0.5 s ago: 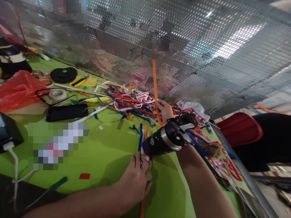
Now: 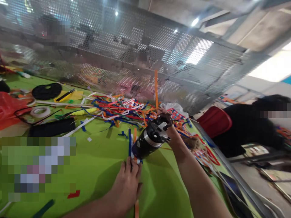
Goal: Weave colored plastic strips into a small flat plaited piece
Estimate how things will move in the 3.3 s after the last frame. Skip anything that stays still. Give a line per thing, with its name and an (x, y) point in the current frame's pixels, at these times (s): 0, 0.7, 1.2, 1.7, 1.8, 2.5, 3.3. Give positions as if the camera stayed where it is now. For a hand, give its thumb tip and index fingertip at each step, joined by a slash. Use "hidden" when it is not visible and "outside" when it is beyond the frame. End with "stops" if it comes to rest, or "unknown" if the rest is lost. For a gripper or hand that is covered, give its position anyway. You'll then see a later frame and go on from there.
long orange plastic strip: (156, 96) (182, 156) (174, 153) stops
left hand: (141, 181)/(139, 163) (133, 178)/(138, 164) (133, 178)/(138, 165) (132, 179)/(138, 166) stops
right hand: (157, 111)/(155, 112) (193, 161)/(189, 160) (174, 153)/(171, 149) (171, 136)/(168, 136) (173, 128)/(170, 128) (175, 130)/(174, 128) (191, 118)/(192, 120)

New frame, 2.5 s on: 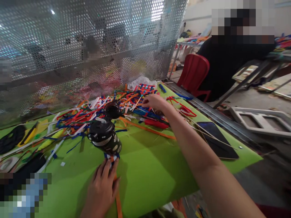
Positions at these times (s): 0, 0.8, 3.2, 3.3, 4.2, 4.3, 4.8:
dark green plastic strip: hidden hidden hidden hidden (93, 102) (91, 95) (100, 65)
plaited piece of blue, white and orange strips: (112, 158) (113, 158) (113, 154) (113, 153) (118, 153) stops
left hand: (115, 174)/(117, 159) (114, 173)/(118, 159) (127, 175)/(118, 154) (127, 175)/(118, 154) (126, 177)/(121, 154) (127, 177)/(121, 154) (125, 175)/(123, 154)
right hand: (144, 104)/(143, 103) (141, 87)/(145, 88) unknown

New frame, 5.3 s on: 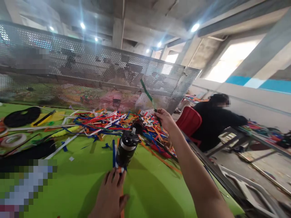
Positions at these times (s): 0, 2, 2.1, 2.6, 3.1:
dark green plastic strip: (151, 101) (159, 151) (159, 151) (159, 151) hidden
left hand: (122, 190)/(125, 171) (130, 190)/(123, 168) (129, 190)/(123, 168) (130, 190)/(124, 168) (126, 191)/(123, 169)
right hand: (154, 113)/(156, 111) (115, 131)/(118, 130) (113, 133)/(116, 131) (115, 125)/(119, 123) (150, 135)/(151, 135)

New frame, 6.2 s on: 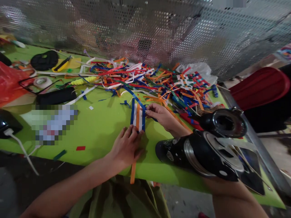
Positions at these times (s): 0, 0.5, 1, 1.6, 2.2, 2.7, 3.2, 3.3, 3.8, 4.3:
long blue plastic strip: (137, 99) (137, 99) (136, 97) (136, 95) (139, 104) (132, 111) (134, 123) (134, 123) (140, 126) (139, 124)

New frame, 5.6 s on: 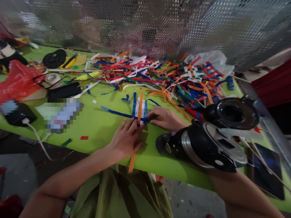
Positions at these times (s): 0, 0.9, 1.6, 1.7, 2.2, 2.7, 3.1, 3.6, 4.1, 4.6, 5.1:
black thermos with flip lid: (196, 144) (196, 144) (196, 144) (196, 144) (196, 144) (193, 146) (284, 159) (258, 155) (256, 149) stops
left hand: (143, 141)/(143, 124) (143, 142)/(144, 125) (145, 140)/(144, 123) (145, 140)/(145, 123) (143, 141)/(144, 125) (142, 140)/(144, 124) (141, 139)/(144, 125) (140, 139)/(143, 125) (141, 139)/(144, 124) (142, 139)/(143, 125) (135, 127)/(138, 125)
right hand: (149, 120)/(147, 121) (149, 121)/(147, 126) (151, 121)/(150, 121) (150, 120)/(149, 122) (164, 120)/(159, 116) (183, 168)/(176, 129) (225, 164)/(233, 137) (218, 152)/(238, 142) (217, 172)/(217, 165) (145, 136)/(140, 122) (143, 132)/(138, 122)

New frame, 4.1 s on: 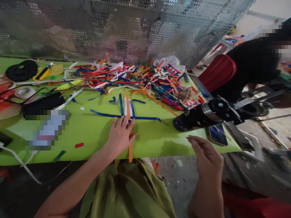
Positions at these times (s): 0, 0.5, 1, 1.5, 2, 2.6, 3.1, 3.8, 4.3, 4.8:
left hand: (134, 132)/(133, 119) (134, 131)/(132, 119) (127, 123)/(128, 120) (123, 120)/(125, 118) (122, 120)/(126, 119) (122, 119)/(123, 116) (123, 119)/(125, 119) (126, 130)/(131, 119) stops
right hand: (190, 138)/(189, 134) (136, 128)/(130, 117) (134, 125)/(128, 118) (133, 126)/(130, 119) (136, 127)/(128, 120) (136, 128)/(128, 120) (136, 128)/(127, 120) (138, 125)/(132, 119) (140, 124)/(135, 117) (140, 124)/(135, 117)

